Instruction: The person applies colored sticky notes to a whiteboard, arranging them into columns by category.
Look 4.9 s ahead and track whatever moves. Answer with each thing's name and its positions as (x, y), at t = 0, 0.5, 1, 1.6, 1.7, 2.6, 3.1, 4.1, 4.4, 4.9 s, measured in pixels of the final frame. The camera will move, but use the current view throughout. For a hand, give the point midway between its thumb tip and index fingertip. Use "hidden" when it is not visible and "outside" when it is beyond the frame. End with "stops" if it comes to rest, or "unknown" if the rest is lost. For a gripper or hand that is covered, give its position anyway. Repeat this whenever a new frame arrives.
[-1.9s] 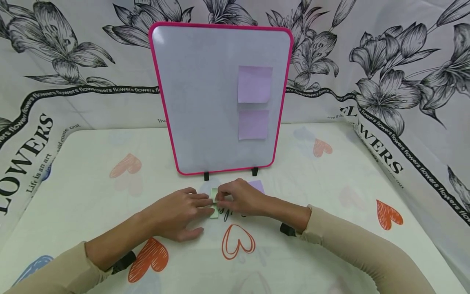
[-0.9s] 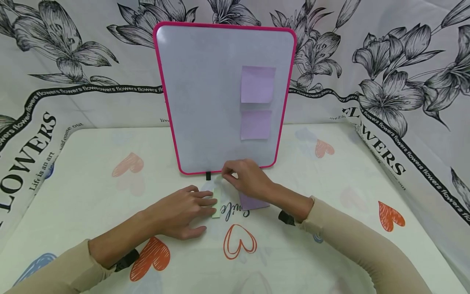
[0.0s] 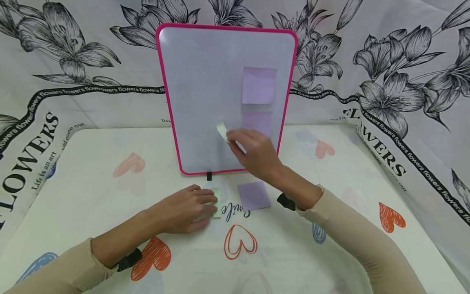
light green sticky note strip: (222, 131) (227, 110) (222, 92) (219, 83) stops
left hand: (206, 217) (209, 188) (205, 110) (206, 87) (204, 86) (207, 86) (206, 89) (205, 109) (204, 125) (201, 175)
right hand: (223, 141) (227, 122) (220, 103) (214, 94) (214, 93) (213, 90) (212, 87) (217, 104) (220, 131) (217, 196)

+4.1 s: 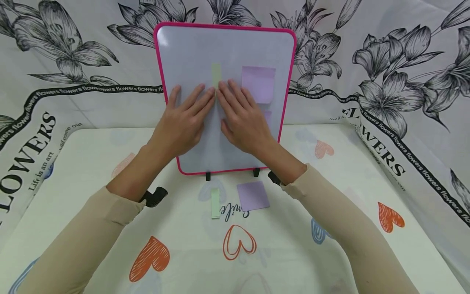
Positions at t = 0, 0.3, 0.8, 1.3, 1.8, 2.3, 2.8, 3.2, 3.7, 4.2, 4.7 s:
light green sticky note strip: (215, 203) (215, 203) (215, 203) (215, 203) (216, 205) (214, 206) (215, 202) (216, 197) (216, 185) (214, 155) (216, 133)
left hand: (204, 109) (203, 125) (200, 175) (201, 197) (201, 199) (202, 200) (202, 200) (202, 201) (202, 201) (203, 201) (204, 186)
right hand: (215, 104) (218, 131) (216, 196) (215, 210) (214, 207) (214, 208) (218, 208) (216, 202) (216, 184) (213, 158) (214, 138)

